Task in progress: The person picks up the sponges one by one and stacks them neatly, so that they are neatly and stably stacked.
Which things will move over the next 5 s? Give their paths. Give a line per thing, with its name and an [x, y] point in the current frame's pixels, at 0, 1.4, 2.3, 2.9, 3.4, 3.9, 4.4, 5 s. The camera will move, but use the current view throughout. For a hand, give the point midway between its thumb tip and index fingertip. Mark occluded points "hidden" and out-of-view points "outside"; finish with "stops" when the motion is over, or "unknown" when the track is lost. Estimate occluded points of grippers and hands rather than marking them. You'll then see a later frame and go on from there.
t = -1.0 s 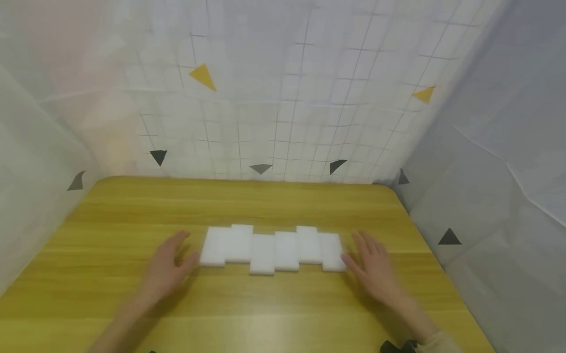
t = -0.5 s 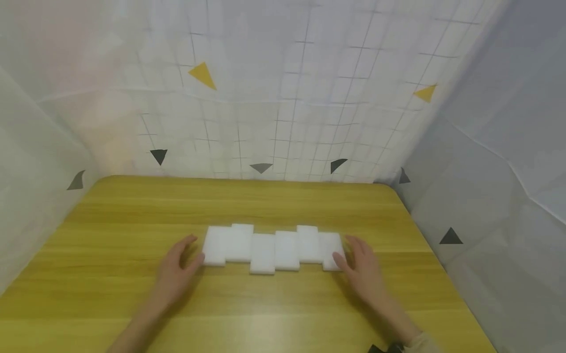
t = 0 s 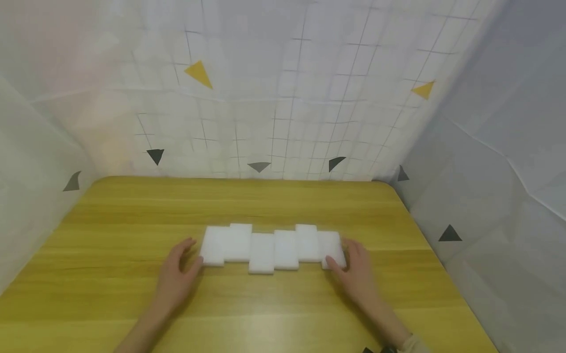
white rectangular sponge: [332, 249] [335, 243] [328, 238] [312, 252] [301, 259] [292, 268] [288, 274] [278, 284]
left hand: [204, 250] [216, 269] [222, 276] [225, 279] [236, 279] [252, 285] [257, 286] [260, 285]
right hand: [341, 250] [344, 252] [343, 250] [331, 258] [322, 267] [316, 271] [313, 278] [302, 285]

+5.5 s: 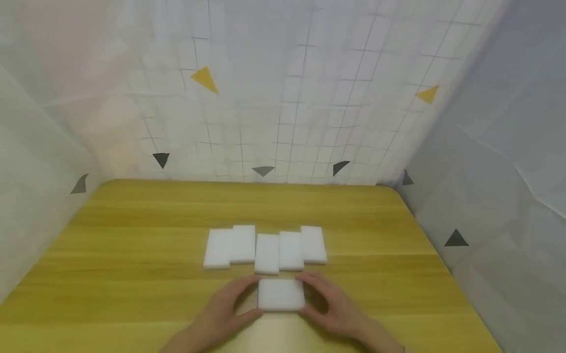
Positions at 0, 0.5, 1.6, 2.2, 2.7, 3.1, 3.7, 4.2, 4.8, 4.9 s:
white rectangular sponge: [313, 244] [313, 244] [313, 244] [313, 244] [314, 245] [315, 245] [326, 245] stops
white rectangular sponge: [291, 251] [291, 251] [291, 251] [291, 251] [291, 251] [291, 251] [304, 252] stops
right hand: [304, 294] [303, 294] [303, 293] [328, 268] [331, 263] [330, 264] [337, 262] [337, 266] [339, 263] [340, 262]

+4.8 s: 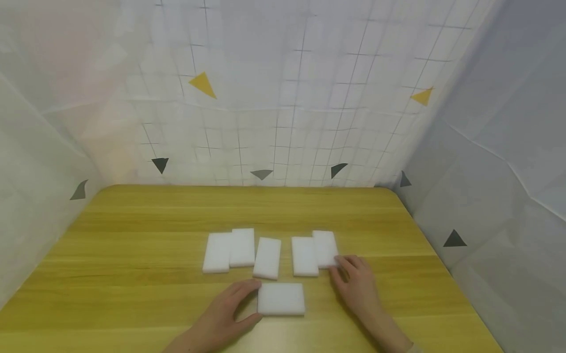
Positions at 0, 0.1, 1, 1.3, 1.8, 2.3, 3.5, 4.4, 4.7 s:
white rectangular sponge: [325, 249] [325, 249] [324, 249] [325, 251] [327, 249] [328, 245] [322, 246] [306, 260] [303, 263]
right hand: [338, 264] [339, 264] [337, 266] [336, 268] [340, 264] [343, 261] [339, 261] [327, 271] [326, 273]

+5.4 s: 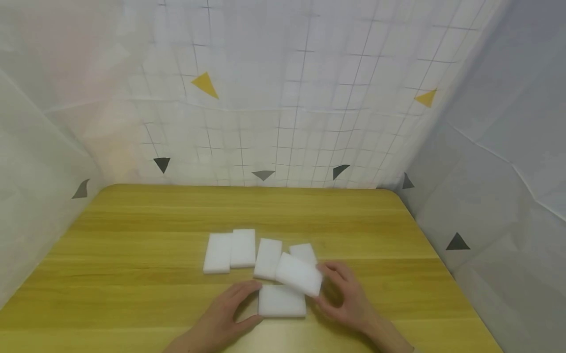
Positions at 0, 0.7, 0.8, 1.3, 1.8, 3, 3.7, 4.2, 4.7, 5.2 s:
white rectangular sponge: [282, 302] [280, 308] [280, 310] [281, 313] [282, 315] [282, 317] stops
white rectangular sponge: [299, 275] [290, 290] [288, 291] [286, 295] [284, 297] [283, 300] stops
right hand: [322, 282] [315, 294] [314, 295] [312, 298] [311, 299] [310, 302] stops

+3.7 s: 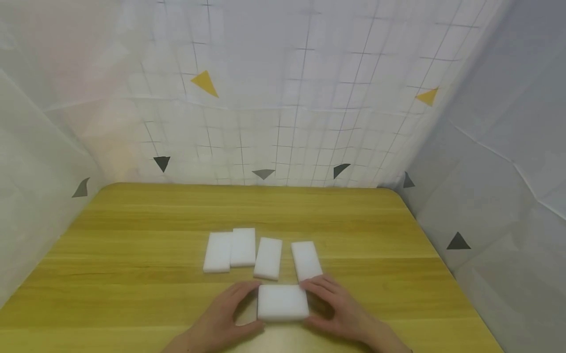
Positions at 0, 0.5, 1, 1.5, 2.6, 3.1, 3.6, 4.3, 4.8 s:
white rectangular sponge: [307, 261] [307, 261] [307, 261] [307, 261] [310, 261] [313, 260] [314, 258] [318, 261] [319, 259]
right hand: [308, 304] [309, 303] [308, 303] [309, 303] [323, 280] [326, 279] [329, 276] [335, 269] [335, 269]

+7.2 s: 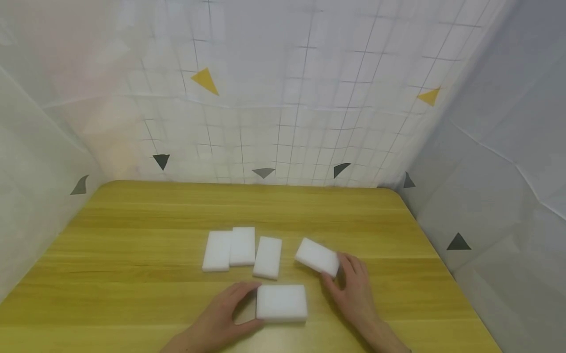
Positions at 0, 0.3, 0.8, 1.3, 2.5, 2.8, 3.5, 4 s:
white rectangular sponge: [282, 301] [282, 301] [282, 301] [282, 302] [280, 312] [280, 312] [282, 315] [282, 316]
white rectangular sponge: [317, 257] [316, 257] [309, 263] [301, 272] [293, 291] [293, 290] [286, 295] [285, 297]
right hand: [335, 265] [335, 266] [328, 269] [321, 277] [313, 294] [314, 294] [311, 300] [310, 301]

